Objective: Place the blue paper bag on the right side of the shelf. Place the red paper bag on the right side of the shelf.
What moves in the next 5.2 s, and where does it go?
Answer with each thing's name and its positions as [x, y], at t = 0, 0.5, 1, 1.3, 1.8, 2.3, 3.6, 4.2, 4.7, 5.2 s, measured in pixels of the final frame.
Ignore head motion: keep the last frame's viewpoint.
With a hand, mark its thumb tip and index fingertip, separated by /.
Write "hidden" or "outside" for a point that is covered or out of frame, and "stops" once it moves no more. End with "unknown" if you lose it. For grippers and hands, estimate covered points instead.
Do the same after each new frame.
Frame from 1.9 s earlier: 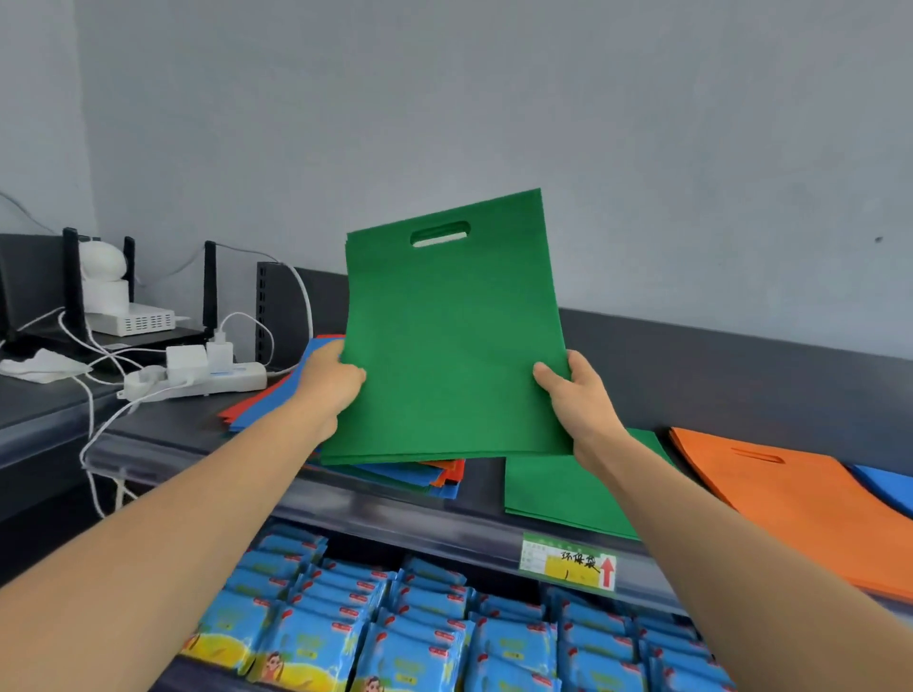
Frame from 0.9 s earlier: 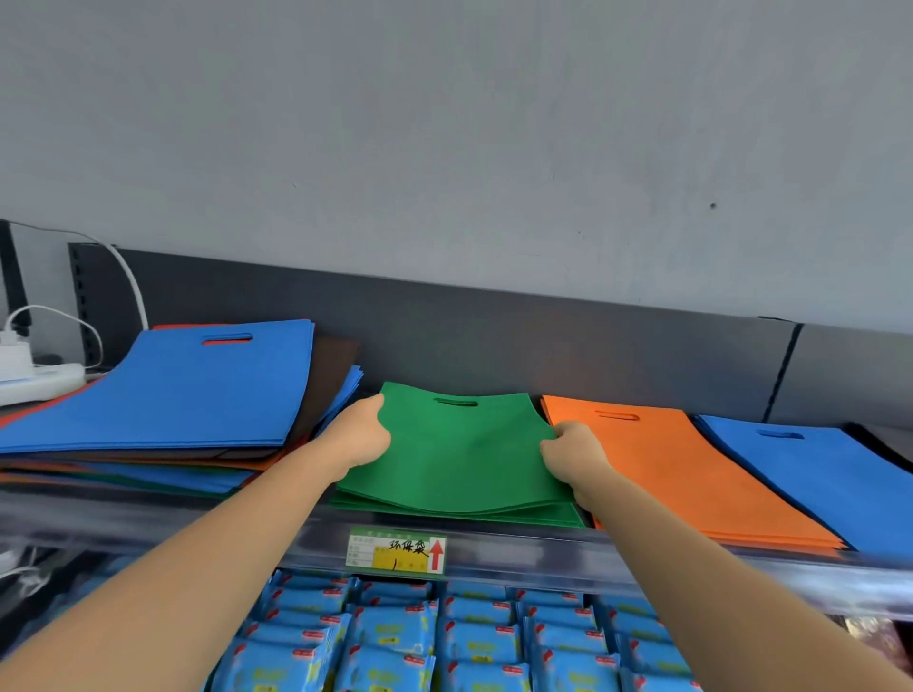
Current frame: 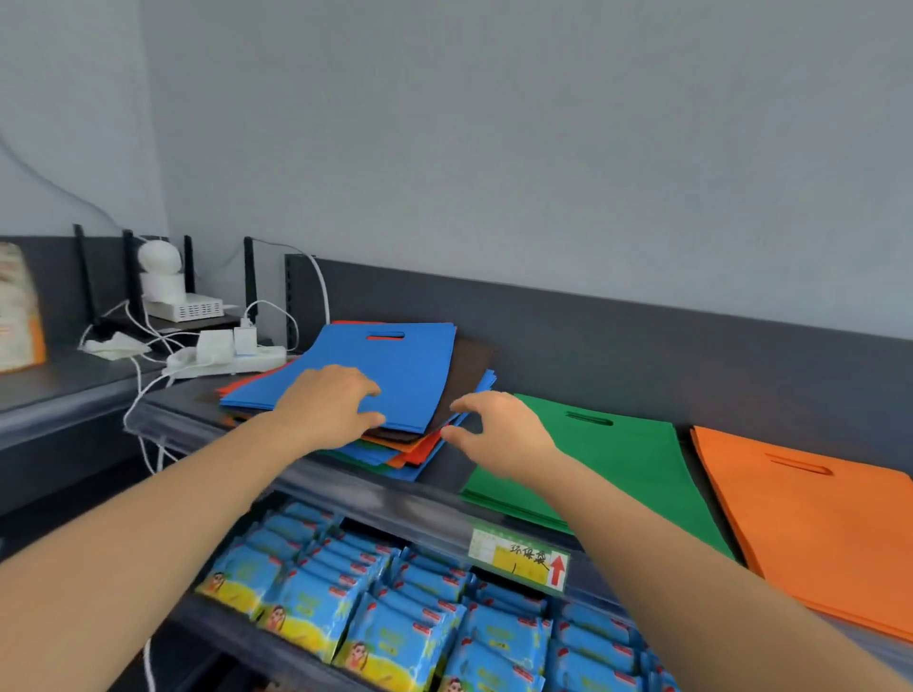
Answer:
blue bags with cut-out handle: [374, 368] [362, 364] [379, 354] [391, 385] [451, 317] [602, 356] outside outside outside outside
left hand: [386, 413]/[381, 385] [349, 392]/[324, 407] [364, 362]/[350, 371] [360, 368]/[338, 391] [350, 332]/[355, 333] [485, 354]/[501, 340] outside outside outside outside
right hand: [442, 423]/[450, 401] [408, 406]/[406, 407] [460, 337]/[436, 386] [446, 411]/[437, 391] [509, 362]/[502, 339] [700, 441]/[702, 431] outside outside outside outside

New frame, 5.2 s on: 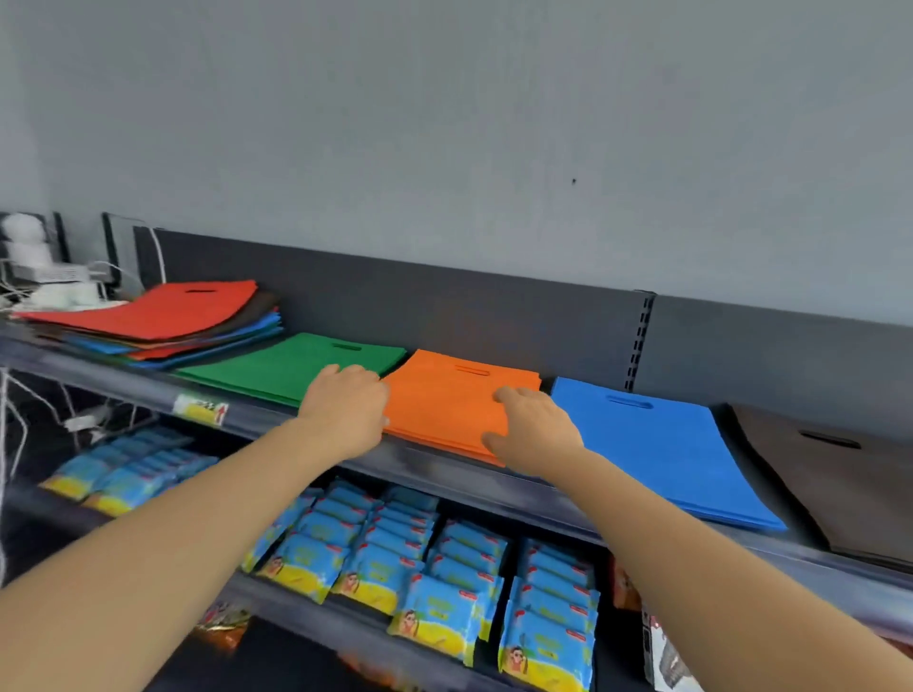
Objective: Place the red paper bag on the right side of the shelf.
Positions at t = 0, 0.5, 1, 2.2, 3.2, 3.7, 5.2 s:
red bags with cut-out handle: [164, 308] [164, 308] [164, 308] [150, 296] [170, 300] [186, 269] [605, 380]
left hand: [390, 410]/[376, 400] [162, 386]/[154, 379] [69, 350]/[65, 339] [123, 312]/[99, 322] [103, 292]/[107, 295] [109, 268]/[117, 262] [497, 359]/[509, 341]
right hand: [484, 428]/[496, 391] [264, 400]/[284, 370] [150, 347]/[169, 339] [177, 304]/[173, 308] [193, 308]/[193, 294] [219, 279]/[219, 281] [756, 495]/[770, 473]

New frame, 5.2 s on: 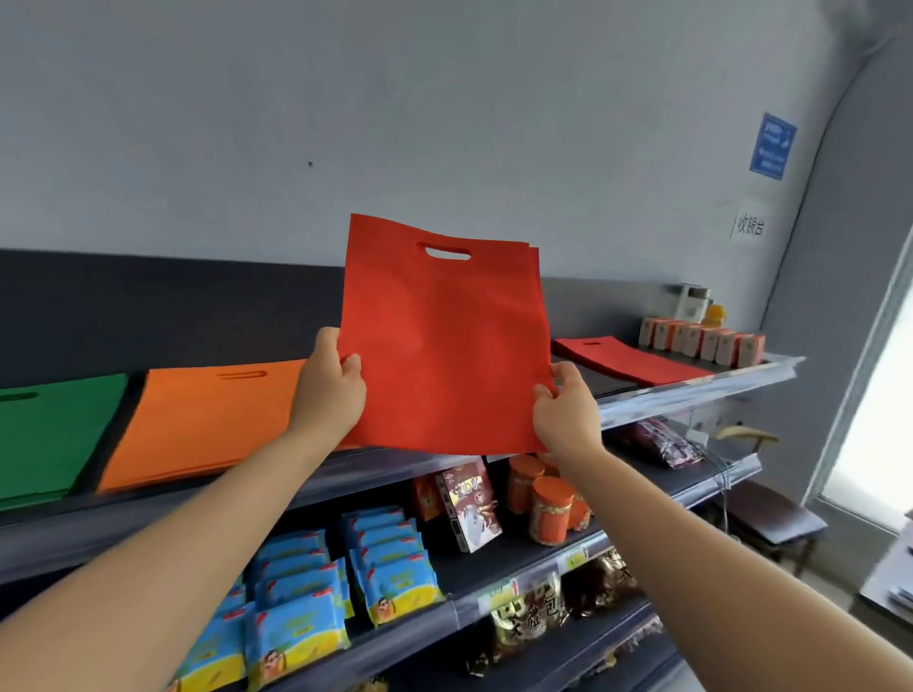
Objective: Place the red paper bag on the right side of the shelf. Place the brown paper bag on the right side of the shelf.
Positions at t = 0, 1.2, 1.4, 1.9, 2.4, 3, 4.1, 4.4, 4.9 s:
red bags with cut-out handle: [445, 342] [635, 326] [644, 331] [637, 353] [644, 360] [647, 361] hidden hidden hidden
left hand: [349, 348]/[348, 329] [586, 326]/[574, 315] [602, 329]/[596, 329] [610, 352]/[600, 356] [626, 367]/[609, 366] [620, 354]/[603, 351] [420, 470]/[387, 466] [277, 553]/[232, 565] outside
right hand: [544, 384]/[542, 371] [689, 351]/[686, 335] [697, 342]/[690, 327] [680, 353]/[672, 342] [687, 363]/[680, 366] [652, 350]/[644, 336] [464, 434]/[433, 410] [356, 477]/[321, 445] [57, 511]/[24, 477]

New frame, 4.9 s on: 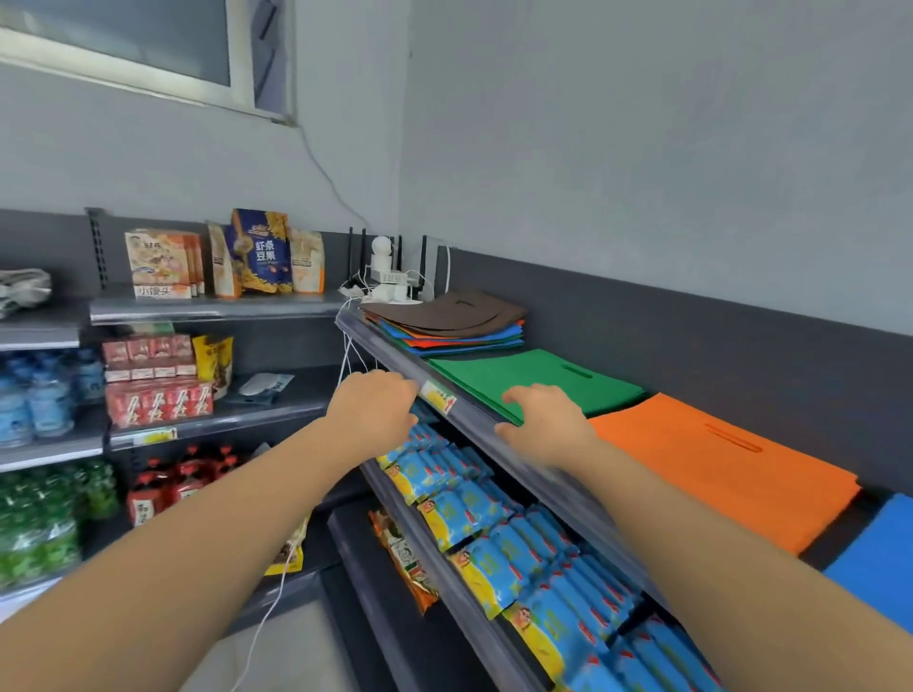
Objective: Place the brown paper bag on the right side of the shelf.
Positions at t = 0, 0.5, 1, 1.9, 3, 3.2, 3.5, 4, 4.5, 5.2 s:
brown bags with cut-out handle: [449, 312] [449, 312] [449, 312] [458, 310] [467, 298] [463, 324] [464, 322] [464, 331] [465, 326] [460, 315]
left hand: [417, 408]/[411, 387] [384, 347]/[379, 342] [383, 322]/[383, 313] [425, 281]/[431, 273] [420, 274]/[418, 269] [420, 286]/[417, 293] [415, 286]/[409, 295] [418, 289]/[414, 298] [402, 301]/[418, 293] [406, 309]/[416, 305]
right hand: [495, 423]/[507, 399] [436, 355]/[445, 340] [410, 328]/[419, 317] [476, 286]/[460, 319] [452, 289]/[463, 286] [459, 313]/[462, 312] [461, 320]/[462, 317] [468, 320]/[473, 322] [407, 299]/[428, 304] [395, 323]/[418, 327]

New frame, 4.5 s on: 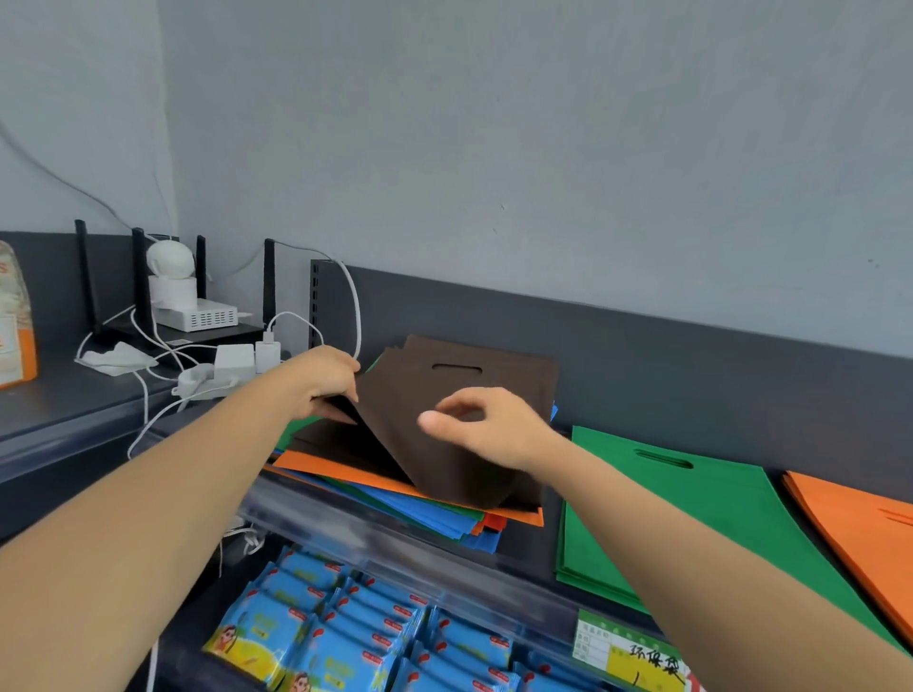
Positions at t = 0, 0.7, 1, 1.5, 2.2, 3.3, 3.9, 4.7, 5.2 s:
brown bags with cut-out handle: [435, 407] [437, 395] [438, 397] [443, 393] [424, 388] [533, 361] [793, 428] outside outside
left hand: [349, 402]/[364, 372] [383, 425]/[373, 401] [377, 468]/[382, 419] [366, 436]/[377, 427] [355, 406]/[367, 404] [440, 329]/[443, 330] [670, 380]/[682, 374] outside outside
right hand: [420, 417]/[436, 408] [390, 473]/[423, 460] [397, 458]/[418, 453] [407, 442]/[420, 446] [444, 436]/[443, 416] [649, 366]/[639, 355] outside unknown

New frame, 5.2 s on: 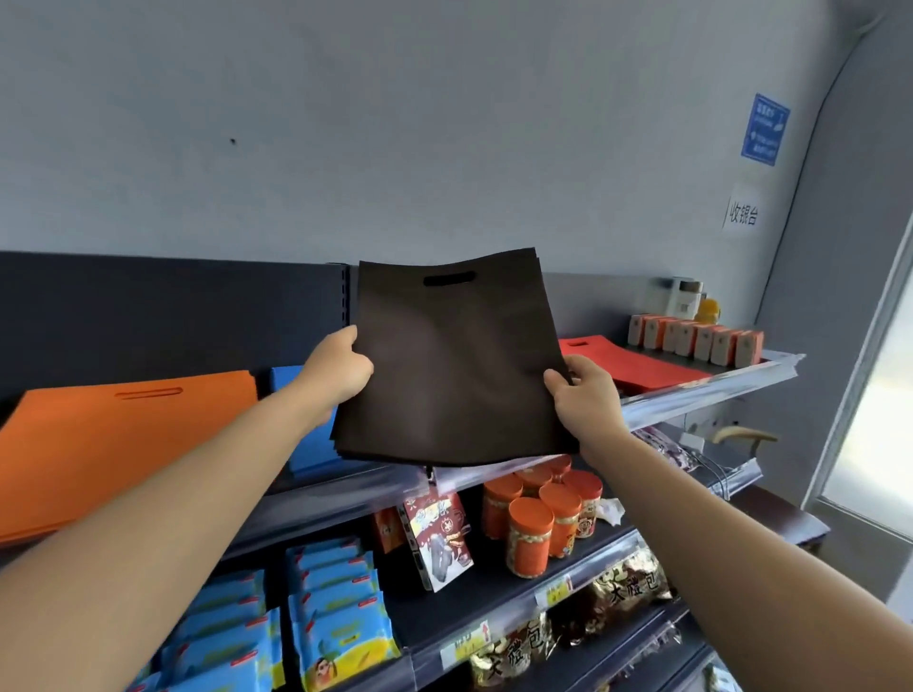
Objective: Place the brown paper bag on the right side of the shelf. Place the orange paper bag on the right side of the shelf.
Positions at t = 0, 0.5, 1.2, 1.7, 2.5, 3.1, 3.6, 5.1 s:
brown bags with cut-out handle: [454, 364] [521, 347] [544, 375] [540, 374] [555, 373] hidden hidden hidden
left hand: [358, 368]/[360, 331] [451, 350]/[447, 335] [481, 377]/[457, 361] [483, 383]/[472, 380] [405, 416]/[384, 414] outside unknown
right hand: [547, 369]/[541, 360] [583, 344]/[579, 340] [577, 359]/[577, 365] [571, 373]/[578, 375] [466, 399]/[445, 369] [175, 548]/[143, 494] outside outside

